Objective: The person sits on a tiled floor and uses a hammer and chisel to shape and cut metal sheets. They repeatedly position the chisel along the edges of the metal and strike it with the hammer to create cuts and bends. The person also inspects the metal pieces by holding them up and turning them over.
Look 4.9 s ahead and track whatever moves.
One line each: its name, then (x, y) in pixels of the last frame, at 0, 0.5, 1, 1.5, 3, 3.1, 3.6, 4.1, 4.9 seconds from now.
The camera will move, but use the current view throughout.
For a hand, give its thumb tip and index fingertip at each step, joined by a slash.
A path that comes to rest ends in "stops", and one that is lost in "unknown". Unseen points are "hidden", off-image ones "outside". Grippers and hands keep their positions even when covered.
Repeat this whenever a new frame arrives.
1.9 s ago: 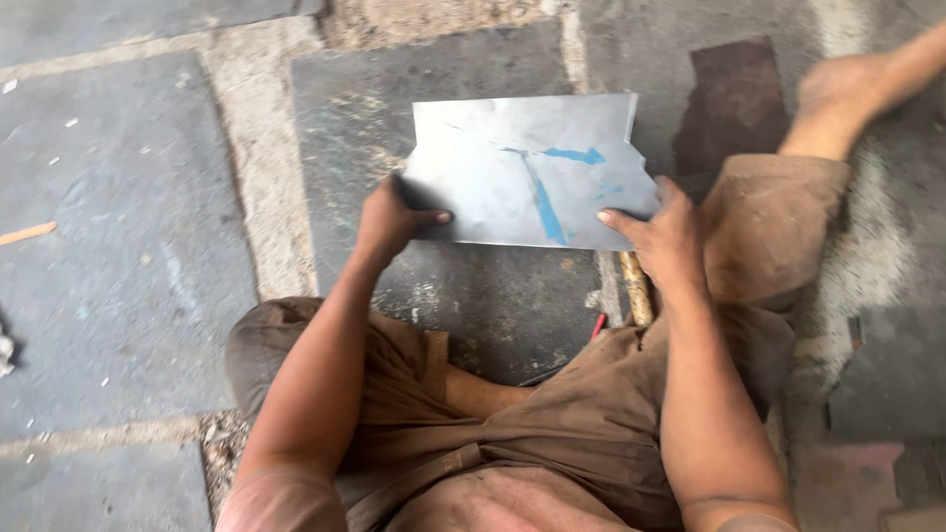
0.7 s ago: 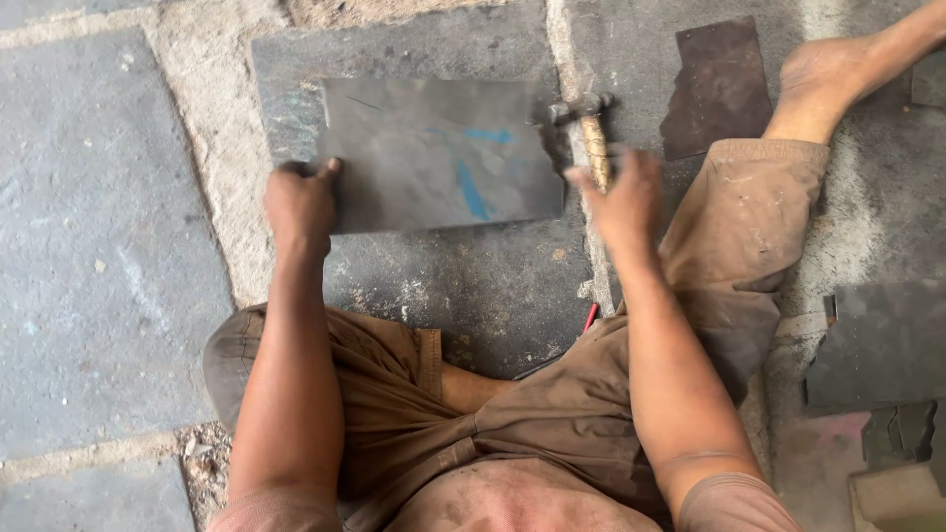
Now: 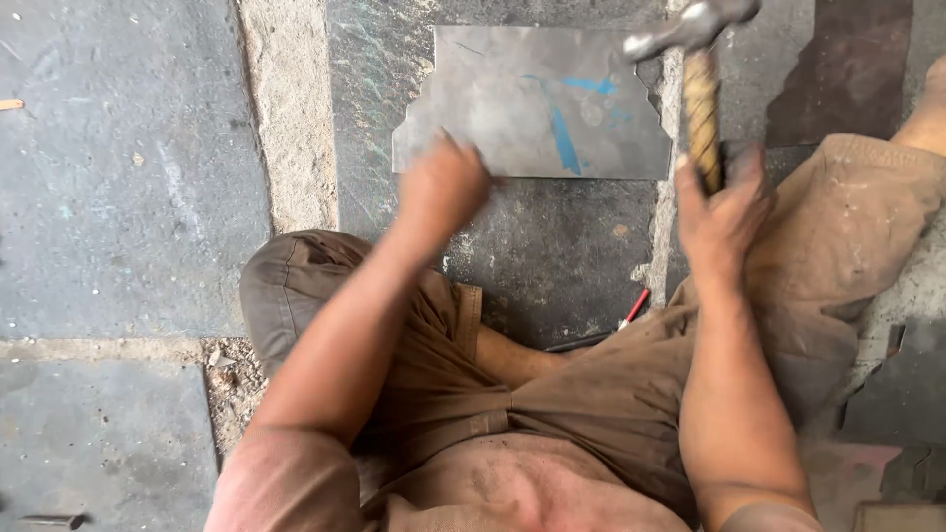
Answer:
ball-peen hammer with yellow patterned handle: (702, 111) (561, 184) (566, 181) (541, 151) (466, 135) (465, 118) (480, 97) (473, 82) (542, 81)
left hand: (496, 175)/(453, 153) (515, 247)/(500, 244) (516, 249)/(504, 244) (525, 210)/(519, 174) (550, 233)/(546, 203) (543, 232)/(539, 211) (529, 229)/(524, 212) (540, 215)/(528, 194) (549, 156)/(555, 123)
right hand: (677, 160)/(707, 160) (577, 213)/(571, 159) (581, 210)/(577, 158) (562, 182)/(578, 141) (486, 148)/(519, 142) (485, 129)/(524, 122) (499, 106)/(537, 114) (490, 82)/(541, 88) (563, 88)/(603, 109)

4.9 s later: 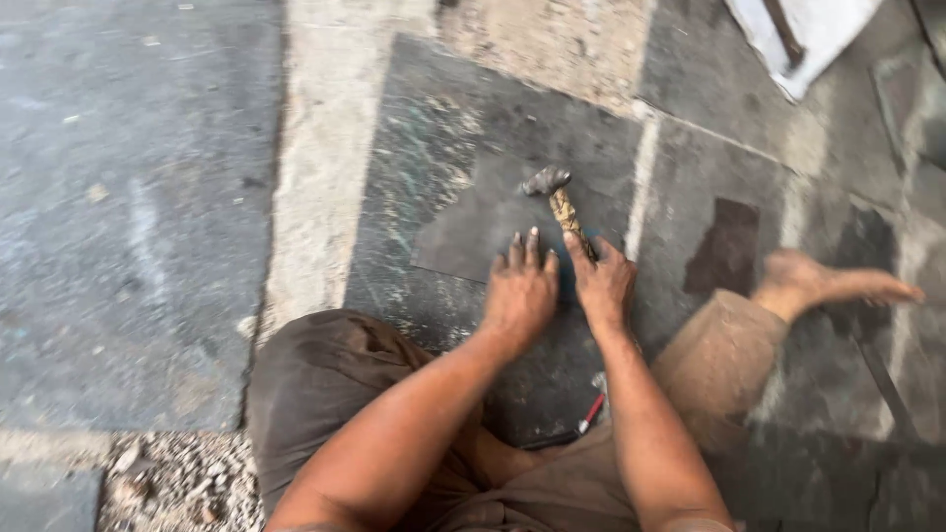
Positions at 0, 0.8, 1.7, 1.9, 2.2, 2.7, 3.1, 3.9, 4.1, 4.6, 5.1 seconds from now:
silver metal sheet with blue marks: (510, 225) (489, 230) (500, 225) stops
ball-peen hammer with yellow patterned handle: (573, 233) (694, 297) (627, 282) (625, 284) (628, 284) (625, 300) (632, 303) (636, 322) (633, 322) (632, 340) (640, 322)
left hand: (541, 279)/(547, 252) (508, 279)/(506, 217) (509, 281)/(508, 215) (509, 281)/(509, 214) (510, 281)/(509, 215) (510, 270)/(505, 206) (508, 261)/(500, 197) (508, 248)/(493, 187) (506, 246)/(490, 187) (508, 243)/(490, 182) (497, 245)/(484, 184)
right hand: (567, 232)/(587, 251) (656, 301)/(656, 291) (600, 280)/(615, 260) (596, 287)/(608, 269) (600, 288)/(613, 271) (601, 298)/(612, 283) (607, 302)/(617, 288) (611, 308)/(619, 304) (609, 314)/(614, 311) (602, 328)/(619, 323) (586, 296)/(602, 292)

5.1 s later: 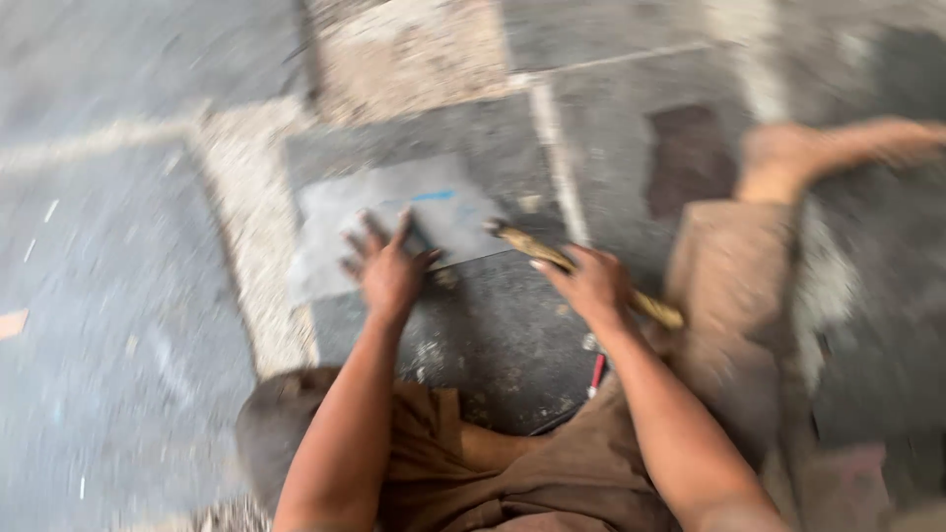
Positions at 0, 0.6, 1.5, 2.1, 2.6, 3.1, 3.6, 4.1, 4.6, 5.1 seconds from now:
ball-peen hammer with yellow patterned handle: (573, 267) (655, 333) (655, 333) (655, 333) (655, 333) (634, 331) (729, 327) (749, 358) (739, 342) (739, 342)
rusty brown metal template: (687, 158) (687, 158) (613, 194) (606, 185) (458, 260) stops
dark steel chisel punch: (556, 421) hidden hidden hidden hidden hidden hidden (553, 424) (569, 398) (562, 391)
left hand: (441, 255)/(406, 211) (447, 281)/(424, 258) (458, 258)/(433, 241) (449, 252)/(427, 240) (397, 229)/(388, 228) (491, 313)/(487, 307) (568, 415)/(590, 400) (543, 381)/(551, 370) (554, 389)/(547, 382) (556, 393)/(551, 374)
right hand: (538, 265)/(561, 254) (632, 234)/(671, 215) (584, 225)/(656, 210) (625, 193)/(630, 188) (549, 312)/(564, 295) (592, 362)/(570, 349) (622, 326)/(635, 311) (641, 313)/(668, 295) (593, 359)/(588, 356) (692, 435)/(721, 421)

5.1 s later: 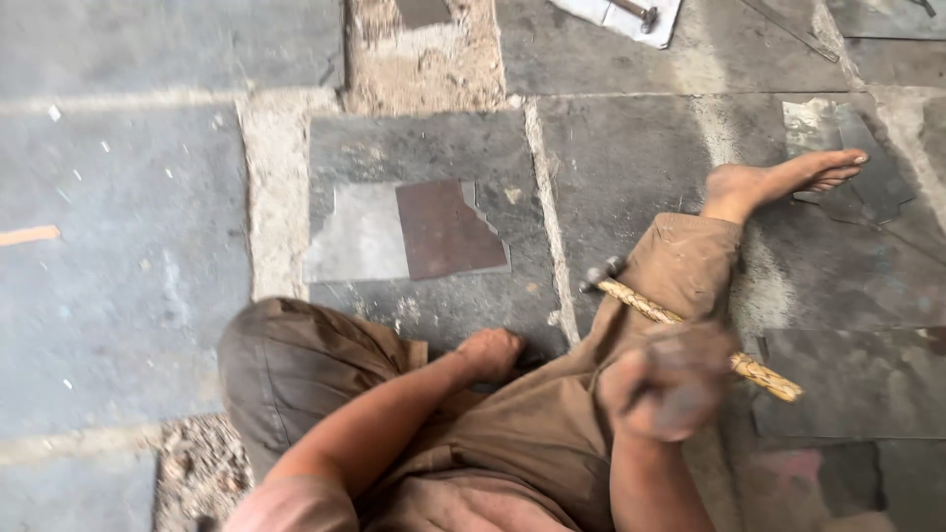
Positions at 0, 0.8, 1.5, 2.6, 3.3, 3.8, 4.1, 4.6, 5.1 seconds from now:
dark steel chisel punch: (523, 356) (467, 312) (402, 267) (400, 254) (398, 258) (396, 259) (390, 253) stops
left hand: (519, 365)/(516, 351) (461, 316)/(471, 304) (407, 284)/(401, 243) (404, 273)/(404, 235) (404, 273)/(405, 237) (403, 275)/(405, 235) (400, 259)/(403, 237) stops
right hand: (608, 319)/(631, 311) (557, 262)/(571, 267) (511, 282)/(520, 245) (507, 278)/(512, 271) (506, 276)/(512, 248) stops

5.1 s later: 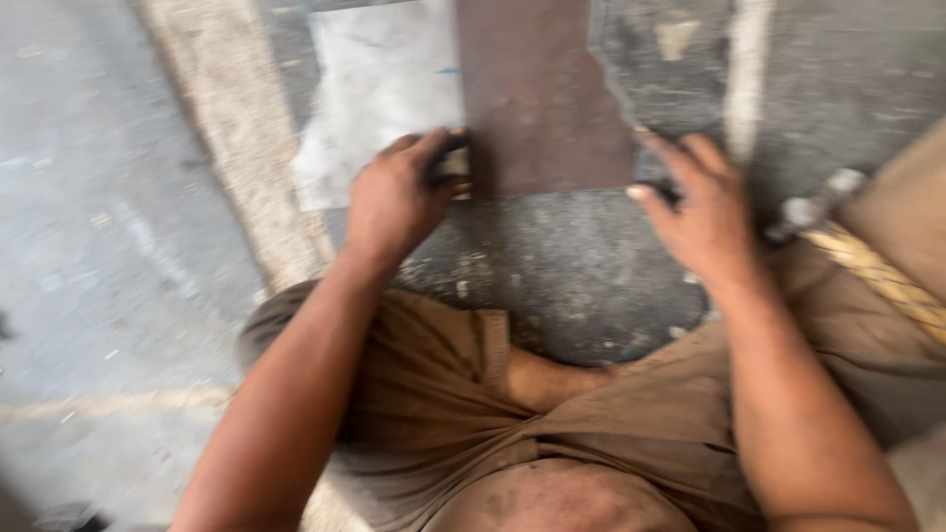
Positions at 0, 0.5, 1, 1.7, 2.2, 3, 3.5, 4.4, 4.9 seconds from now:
ball-peen hammer with yellow patterned handle: (890, 281) (890, 281) (890, 281) (890, 281) (890, 281) (890, 281) (890, 281) outside outside
dark steel chisel punch: (442, 170) (441, 164) (440, 163) (440, 162) (435, 162) (441, 161) (440, 156) (438, 153) (482, 207)
left hand: (456, 184)/(456, 129) (470, 189)/(462, 136) (470, 188)/(459, 136) (460, 181)/(456, 128) (463, 181)/(457, 128) (470, 186)/(462, 133) (462, 184)/(454, 129) (432, 171)/(445, 159) (458, 218)/(480, 207)
right hand: (633, 195)/(644, 132) (640, 191)/(644, 133) (655, 191)/(644, 129) (633, 191)/(644, 131) (637, 189)/(639, 132) (638, 191)/(644, 130) (654, 183)/(677, 114) (778, 456)/(838, 438) outside/(646, 508)

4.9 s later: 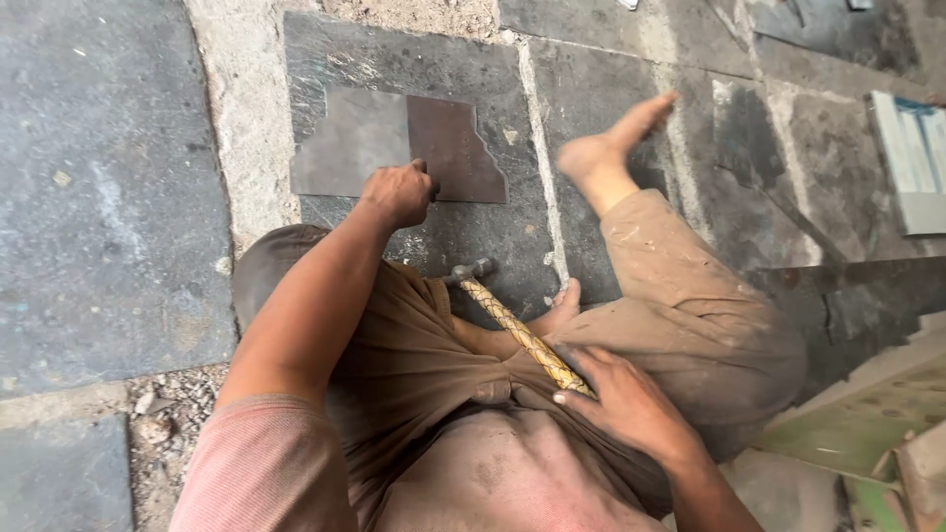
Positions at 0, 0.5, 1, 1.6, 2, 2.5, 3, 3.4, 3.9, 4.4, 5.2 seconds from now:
ball-peen hammer with yellow patterned handle: (525, 338) (532, 328) (557, 306) (602, 290) (592, 294) (593, 258) (703, 177) (711, 196) (616, 185) (610, 169) (695, 132)
dark steel chisel punch: (433, 188) (425, 189) (406, 143) (458, 168) (460, 176) (458, 179) (459, 179) (474, 186) (453, 161) (460, 154) (468, 158)
left hand: (420, 191)/(428, 194) (411, 195)/(422, 199) (425, 145)/(419, 157) (472, 165)/(455, 163) (471, 185)/(464, 175) (469, 188)/(463, 181) (471, 188)/(463, 181) (471, 195)/(468, 173) (466, 170)/(462, 164) (468, 165)/(461, 155) (472, 167)/(465, 148)
right hand: (561, 397)/(564, 342) (538, 384)/(535, 336) (531, 347)/(527, 303) (567, 308)/(549, 315) (567, 337)/(547, 330) (574, 325)/(567, 292) (661, 276)/(668, 240) (647, 267)/(658, 239) (587, 266)/(600, 233) (594, 257)/(602, 225) (644, 226)/(646, 208)

